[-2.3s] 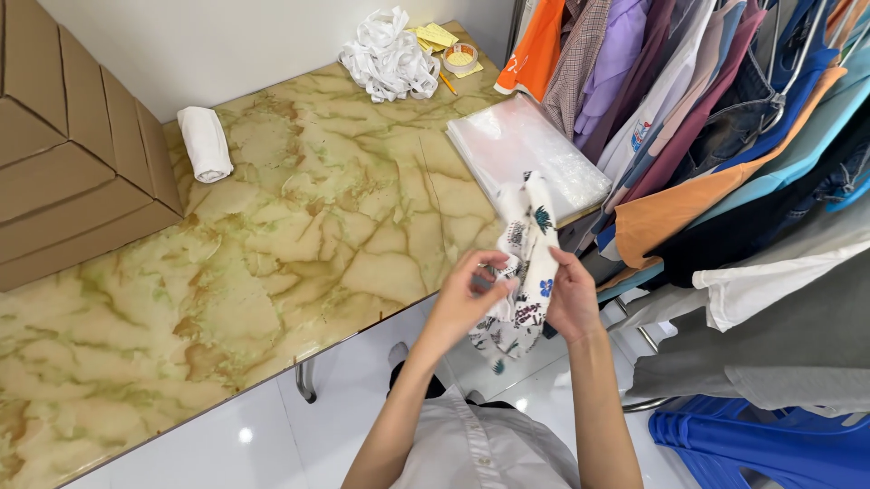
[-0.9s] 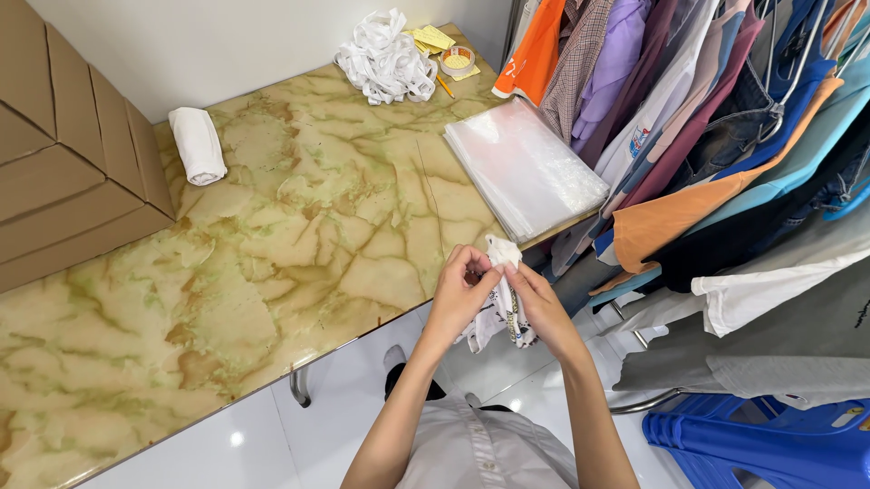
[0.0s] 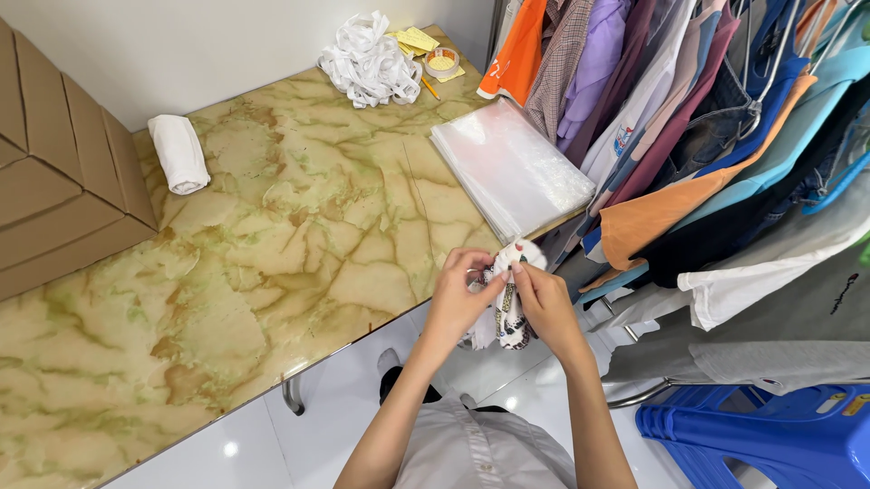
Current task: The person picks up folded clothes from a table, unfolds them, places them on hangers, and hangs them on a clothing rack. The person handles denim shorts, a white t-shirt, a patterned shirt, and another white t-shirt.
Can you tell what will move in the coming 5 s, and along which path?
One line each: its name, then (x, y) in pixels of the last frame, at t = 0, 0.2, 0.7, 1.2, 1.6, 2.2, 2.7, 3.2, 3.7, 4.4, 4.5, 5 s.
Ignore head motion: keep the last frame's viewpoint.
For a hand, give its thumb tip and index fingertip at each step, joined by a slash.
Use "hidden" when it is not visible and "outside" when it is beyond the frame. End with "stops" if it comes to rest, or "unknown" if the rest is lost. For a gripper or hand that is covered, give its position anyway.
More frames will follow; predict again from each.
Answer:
white patterned shirt: (508, 296) (517, 298) (568, 281) (587, 317) (554, 301) (594, 289) (568, 291) (555, 276) (556, 289) (480, 288) stops
green plastic hanger: hidden hidden outside outside outside outside outside outside (806, 273) (669, 203) (663, 196) (641, 206)
left hand: (508, 277)/(491, 263) (502, 270)/(506, 262) (466, 214)/(479, 210) (554, 207)/(562, 221) (605, 218)/(613, 234) (604, 220)/(612, 237) (592, 204)/(598, 218) (564, 193)/(576, 206) (569, 224)/(580, 234) (493, 226)/(495, 236) (489, 224)/(492, 233) (471, 222)/(475, 231)
right hand: (521, 266)/(512, 294) (530, 266)/(523, 290) (689, 264)/(671, 267) (750, 301)/(730, 297) (855, 224)/outside outside outside outside (764, 292)/(790, 286) (665, 229)/(633, 244) (637, 226)/(614, 249) (643, 222)/(608, 243)

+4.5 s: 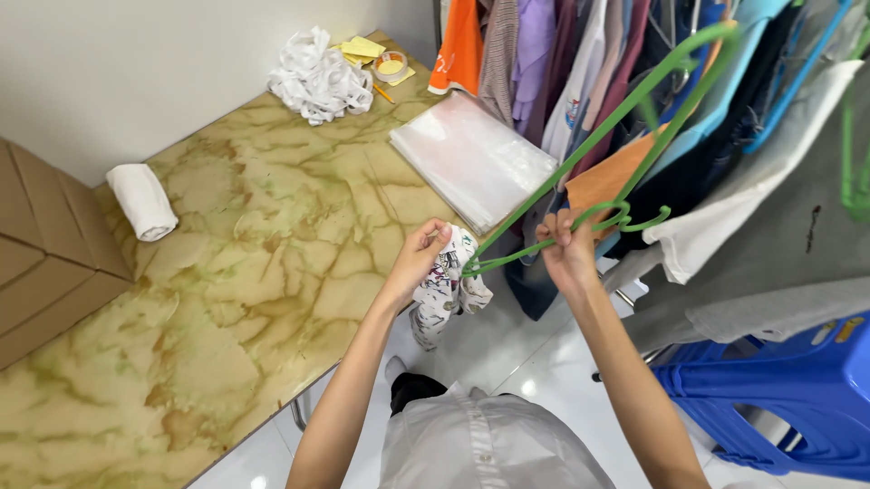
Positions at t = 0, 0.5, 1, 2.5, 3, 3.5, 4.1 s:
white patterned shirt: (446, 285) (445, 287) (440, 284) (448, 275) (491, 279) (501, 288) (516, 276)
green plastic hanger: (605, 170) (587, 183) (516, 203) (476, 230) (507, 227) (513, 226) (544, 202)
left hand: (445, 225)/(451, 234) (430, 226)/(437, 234) (430, 221)/(437, 228) (384, 211)/(392, 210) (425, 268)/(437, 241) (436, 278)/(438, 264) (451, 248)/(463, 249)
right hand: (589, 202)/(571, 229) (593, 198)/(566, 224) (535, 211)/(515, 241) (503, 230)/(502, 247) (549, 194)/(561, 209) (561, 189)/(577, 210) (581, 180)/(598, 199)

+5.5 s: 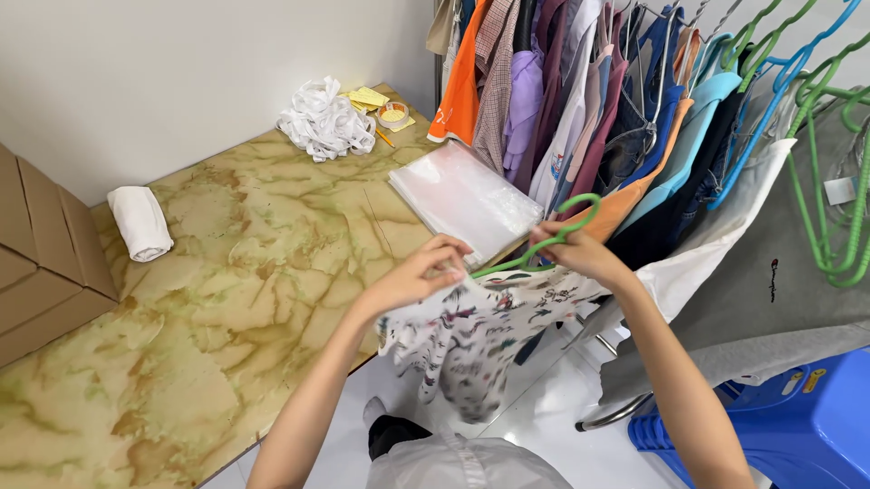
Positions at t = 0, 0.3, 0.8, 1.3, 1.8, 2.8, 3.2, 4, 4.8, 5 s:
white patterned shirt: (483, 326) (516, 319) (551, 331) outside (753, 404) (711, 260) (728, 226) (764, 210) hidden hidden
green plastic hanger: (530, 255) (525, 265) (591, 286) (750, 334) (772, 271) (859, 96) (838, 111) hidden hidden hidden
left hand: (463, 278)/(466, 273) (468, 293)/(465, 279) (541, 280)/(538, 280) (685, 268)/(709, 263) (687, 251)/(700, 232) (631, 224)/(648, 217) (635, 236)/(658, 204) (432, 179)/(429, 158) (152, 284)/(153, 281) (168, 281)/(160, 283)
right hand: (529, 233)/(530, 250) (530, 233)/(529, 248) (668, 344)/(664, 339) (839, 400)/(793, 372) (802, 334)/(792, 299) (784, 172)/(803, 145) (679, 244)/(701, 215) (520, 170)/(514, 164) (291, 178)/(290, 195) (291, 189)/(297, 203)

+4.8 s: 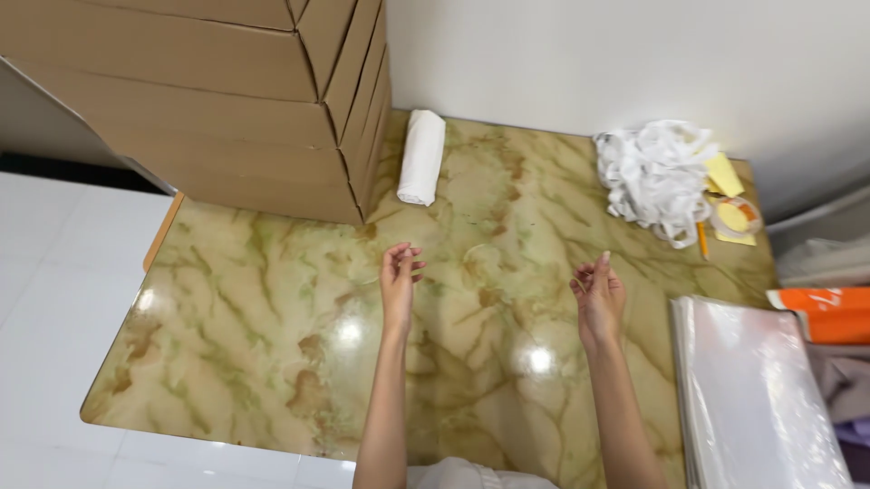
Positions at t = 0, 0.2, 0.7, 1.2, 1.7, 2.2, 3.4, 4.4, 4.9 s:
white t-shirt with colorful print: (421, 158) (421, 158) (423, 154) (446, 202) (484, 280) (492, 310) (457, 299) (446, 304) (460, 304)
left hand: (407, 252)/(407, 246) (413, 243)/(404, 235) (423, 190)/(413, 205) (452, 249)/(446, 259) (496, 330)/(489, 332) (467, 313)/(452, 315) (433, 318)/(426, 294) (382, 320)/(380, 294) (371, 319)/(349, 300)
right hand: (606, 256)/(586, 267) (579, 242)/(571, 260) (562, 255)/(545, 252) (537, 272)/(532, 268) (489, 302)/(494, 304) (491, 329)/(497, 308) (482, 316)/(522, 295) (542, 331)/(562, 310) (604, 333)/(594, 336)

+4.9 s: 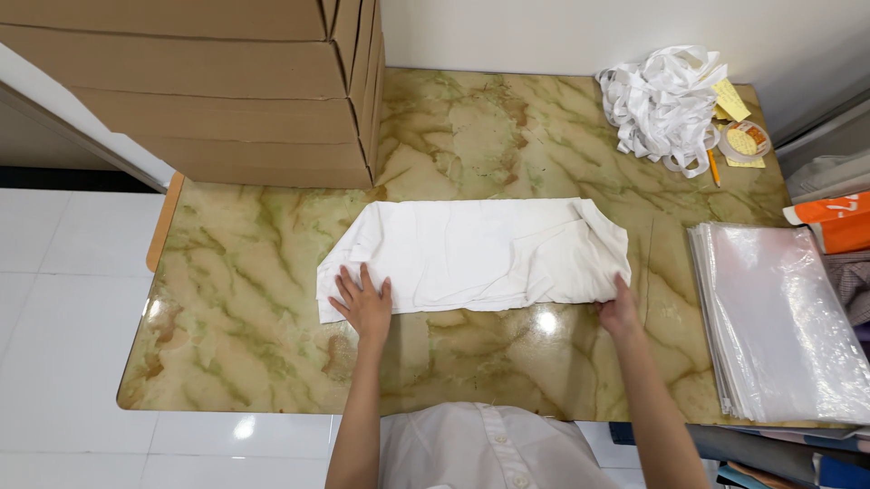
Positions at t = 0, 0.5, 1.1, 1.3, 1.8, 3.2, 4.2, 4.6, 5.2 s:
white t-shirt with colorful print: (476, 255) (409, 259) (399, 263) (397, 261) (402, 264) outside outside outside outside
left hand: (388, 280)/(363, 265) (438, 243)/(410, 245) (467, 281)/(444, 263) (458, 284)/(438, 256) (469, 277)/(465, 251) outside outside outside outside
right hand: (621, 267)/(609, 273) (454, 312)/(441, 273) (450, 266)/(455, 255) (448, 278)/(452, 270) (469, 260)/(472, 260) outside outside outside outside

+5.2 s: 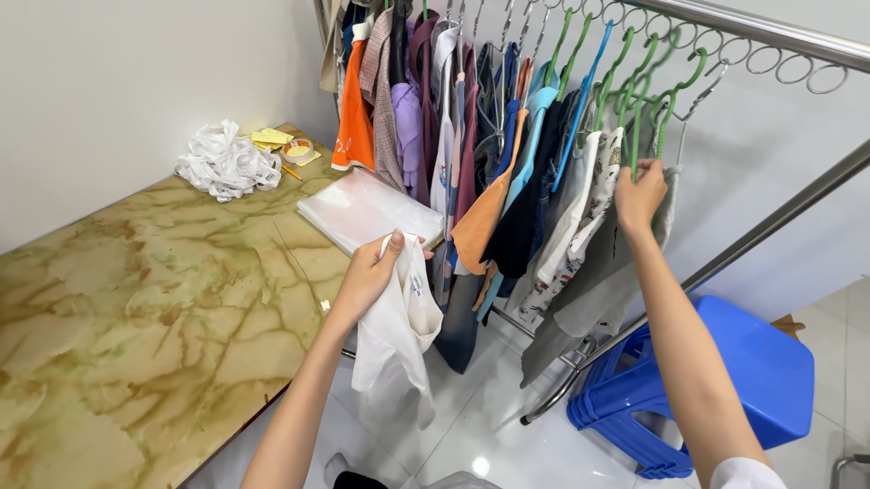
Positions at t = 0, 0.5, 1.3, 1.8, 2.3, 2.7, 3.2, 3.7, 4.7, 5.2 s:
white t-shirt with colorful print: (398, 326) (395, 326) (368, 357) (379, 370) (378, 369) (412, 356) (413, 387) (413, 359) (414, 377) (450, 360)
green plastic hanger: (639, 122) (645, 125) (573, 243) (536, 251) (416, 312) (433, 278) (415, 314) (427, 299) (445, 292) (435, 284)
left hand: (409, 223)/(412, 266) (401, 218)/(408, 266) (376, 248)/(403, 259) (393, 298)/(391, 315) (345, 279)/(352, 297) (340, 316)/(351, 286) (352, 369)/(360, 341) (309, 314)/(306, 308) (314, 332)/(297, 321) (363, 320)/(353, 316)
right hand: (629, 172)/(634, 165) (630, 171)/(632, 174) (580, 244)/(574, 240) (555, 281)/(519, 291) (447, 321)/(443, 342) (475, 282)/(482, 290) (452, 303)/(464, 299) (467, 298)/(482, 311) (471, 281)/(497, 299) (461, 265)/(483, 287)

